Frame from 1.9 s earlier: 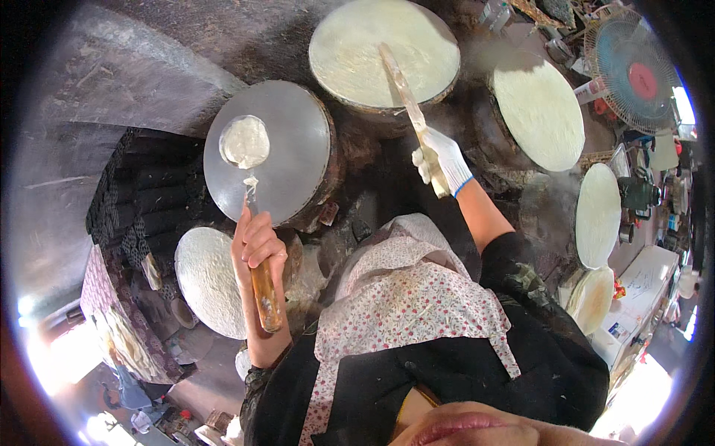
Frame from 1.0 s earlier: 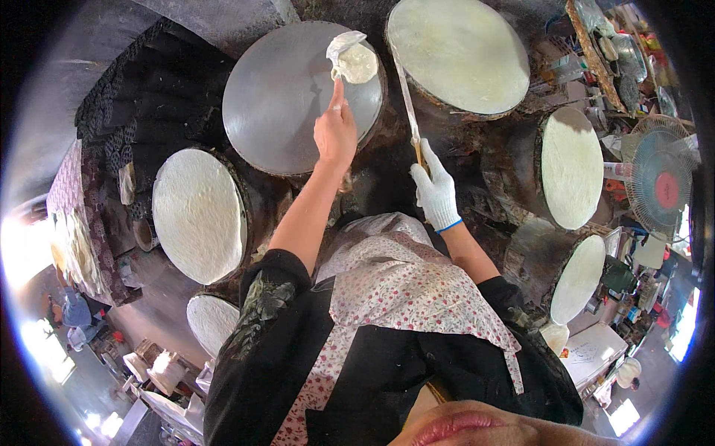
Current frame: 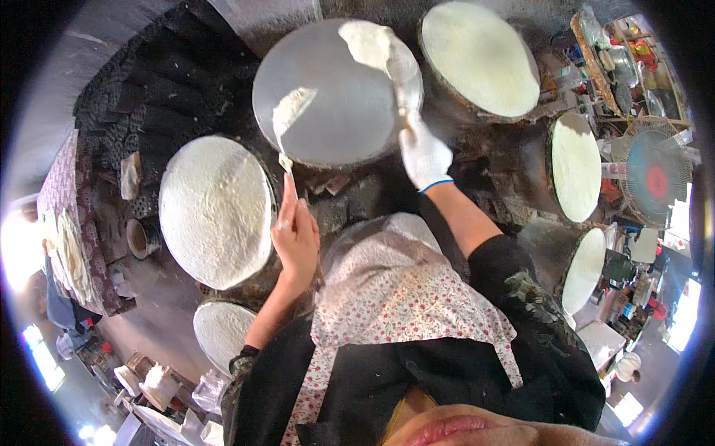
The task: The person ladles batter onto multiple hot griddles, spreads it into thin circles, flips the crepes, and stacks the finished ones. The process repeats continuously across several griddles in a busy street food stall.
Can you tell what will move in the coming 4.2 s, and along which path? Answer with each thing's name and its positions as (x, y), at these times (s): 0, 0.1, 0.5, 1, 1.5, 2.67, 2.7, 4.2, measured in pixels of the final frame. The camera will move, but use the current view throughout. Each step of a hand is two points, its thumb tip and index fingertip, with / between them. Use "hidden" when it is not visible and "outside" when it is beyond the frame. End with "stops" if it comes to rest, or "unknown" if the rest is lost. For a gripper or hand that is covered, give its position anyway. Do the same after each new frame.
metal ladle with wooden handle: (287, 167) (290, 165) (280, 171) (277, 182) (301, 188) (342, 214) (341, 214) (271, 165)
long flat spreading spatula: (400, 89) (369, 77) (356, 70) (390, 68) (331, 80) (360, 64) (364, 56) (342, 116)
left hand: (301, 201)/(288, 171) (303, 204)/(291, 172) (295, 211)/(281, 181) (296, 222)/(280, 192) (323, 226)/(304, 198) (372, 236)/(343, 218) (372, 236)/(344, 218) (299, 183)/(276, 172)
right hand: (398, 123)/(404, 104) (386, 124)/(387, 106) (380, 114)/(378, 95) (392, 104)/(391, 81) (372, 106)/(363, 90) (383, 78)/(370, 68) (381, 78)/(369, 68) (392, 103)/(375, 94)

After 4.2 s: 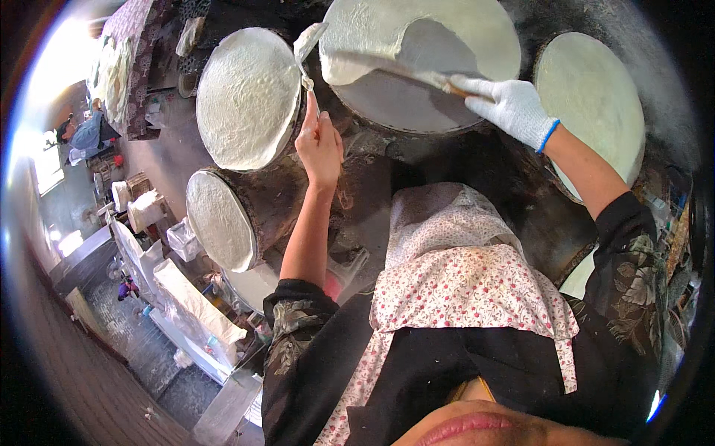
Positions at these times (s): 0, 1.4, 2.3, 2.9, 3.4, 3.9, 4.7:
metal ladle with wooden handle: (308, 87) (216, 211) (305, 219) (314, 238) (325, 241) (334, 234) (307, 212)
long flat spreading spatula: (408, 74) (355, 80) (419, 121) (463, 119) (484, 115) (482, 74) (461, 69)
left hand: (325, 117)/(311, 94) (226, 230)/(238, 218) (298, 242)/(311, 237) (318, 261)/(329, 246) (330, 269)/(339, 253) (335, 264)/(346, 251) (307, 242)/(319, 232)
right hand: (467, 93)/(456, 73) (351, 128)/(362, 99) (424, 171)/(429, 146) (477, 158)/(480, 134) (477, 171)/(483, 146) (482, 137)/(489, 113) (466, 114)/(474, 101)

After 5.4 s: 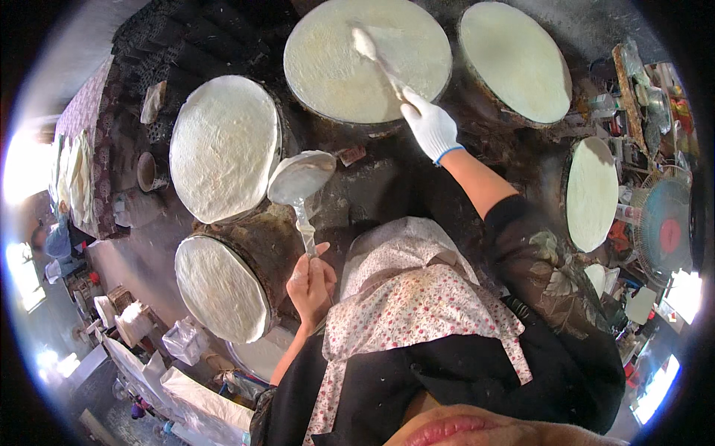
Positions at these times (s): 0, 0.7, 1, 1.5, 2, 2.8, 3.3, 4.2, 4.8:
metal ladle with wooden handle: (305, 229) (292, 129) (319, 111) (329, 133) (286, 150) (302, 303) (276, 375) (289, 383) (271, 356)
long flat spreading spatula: (388, 71) (374, 76) (393, 99) (379, 84) (370, 100) (381, 90) (239, 257) (227, 183) (225, 137)
thin round crepe: (220, 289) (220, 289) (220, 289) (220, 289) (220, 289) (220, 289) (220, 289) (218, 212) (224, 153)
left hand: (314, 256)/(322, 244) (295, 151)/(306, 133) (314, 107)/(323, 108) (323, 127)/(336, 117) (271, 151)/(292, 124) (297, 310)/(302, 291) (277, 378)/(271, 371) (291, 391)/(283, 375) (274, 366)/(266, 346)
right hand: (410, 104)/(409, 91) (410, 112)/(407, 96) (435, 134)/(432, 117) (428, 123)/(420, 110) (409, 128)/(404, 110) (416, 129)/(410, 109) (298, 277)/(283, 278) (95, 267)/(93, 257) (262, 148)/(255, 150)

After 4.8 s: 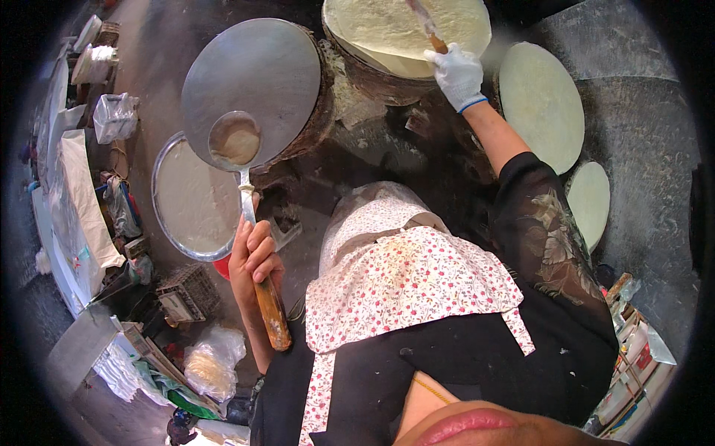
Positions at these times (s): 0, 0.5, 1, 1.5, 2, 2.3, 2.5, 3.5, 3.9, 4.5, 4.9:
metal ladle with wooden handle: (248, 212) (262, 205) (266, 204) (252, 182) (338, 141) (401, 191) (391, 194) (400, 271) (297, 218) (156, 152) (154, 147)
long flat spreading spatula: (425, 20) (401, 20) (420, 19) (494, 11) (473, 214) (476, 344) (374, 430) (303, 382) (464, 361) (150, 122) (156, 129)
thin round crepe: (404, 25) (406, 29) (402, 28) outside (445, 262) (434, 347) (403, 380) (373, 373) (362, 416) hidden hidden
thin round crepe: (402, 67) (402, 67) (402, 67) (432, 3) (434, 248) (432, 322) (406, 360) (372, 362) hidden hidden hidden
left hand: (240, 225)/(253, 196) (251, 219)/(267, 193) (257, 218)/(272, 198) (241, 199)/(259, 173) (316, 147)/(349, 135) (379, 191)/(415, 195) (381, 189)/(410, 201) (388, 274)/(412, 269) (275, 215)/(307, 201) (152, 156)/(151, 147) (152, 144)/(151, 152)
right hand: (432, 60)/(428, 54) (384, 71)/(395, 41) (425, 65)/(419, 50) (477, 50)/(476, 41) (424, 261)/(428, 263) (417, 338)/(416, 337) (364, 405)/(369, 405) (326, 379)/(317, 372) (409, 351)/(436, 357) (167, 136)/(167, 124) (171, 148)/(170, 138)

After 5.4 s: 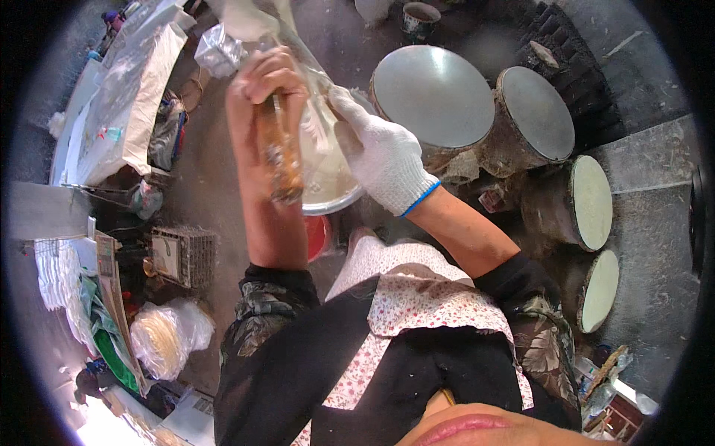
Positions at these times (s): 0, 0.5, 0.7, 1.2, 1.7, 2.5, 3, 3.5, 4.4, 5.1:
metal ladle with wooden handle: (266, 67) (259, 157) (229, 154) (428, 70) (551, 126) (542, 75) (513, 98) (514, 97) (518, 104) (525, 111)
long flat spreading spatula: (313, 72) (325, 88) (344, 71) (507, 97) (583, 171) (561, 141) (569, 144) (556, 124) (557, 115) (559, 109)
left hand: (251, 72)/(248, 76) (251, 158)/(242, 170) (225, 148)/(222, 165) (421, 66)/(428, 67) (554, 124)/(553, 117) (549, 78)/(551, 66) (509, 110)/(512, 95) (505, 114)/(513, 95) (517, 126)/(516, 103) (529, 133)/(521, 109)
right hand: (344, 132)/(337, 99) (363, 155)/(357, 125) (378, 147)/(377, 120) (503, 154)/(509, 137) (570, 201)/(573, 191) (546, 159)/(551, 159) (558, 149)/(562, 150) (549, 142)/(552, 141) (553, 130)/(553, 125) (560, 130)/(559, 123)

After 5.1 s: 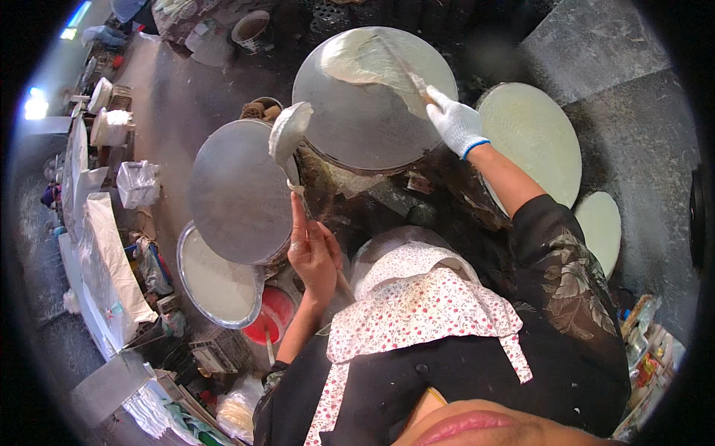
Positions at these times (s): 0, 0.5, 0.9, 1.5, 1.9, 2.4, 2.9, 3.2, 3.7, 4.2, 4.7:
metal ladle with wooden handle: (296, 190) (307, 193) (301, 198) (285, 197) (287, 135) (316, 189) (152, 232) (189, 237) (211, 224) (243, 227) (261, 236)
long flat spreading spatula: (406, 69) (368, 81) (358, 84) (374, 78) (397, 94) (400, 123) (277, 126) (381, 132) (381, 114) (362, 135) (402, 145)
left hand: (315, 222)/(290, 193) (324, 227)/(298, 198) (322, 232)/(295, 205) (303, 223)/(282, 193) (299, 163)/(286, 137) (322, 223)/(313, 190) (187, 253)/(152, 222) (205, 257)/(179, 228) (223, 253)/(201, 223) (257, 257)/(233, 224) (280, 267)/(248, 230)
right hand: (421, 103)/(418, 89) (404, 110)/(392, 94) (401, 112)/(388, 98) (400, 91)/(394, 82) (426, 109)/(414, 94) (455, 141)/(441, 125) (290, 162)/(279, 130) (374, 165)/(380, 137) (369, 157)/(378, 133) (380, 178)/(377, 154) (407, 178)/(405, 152)

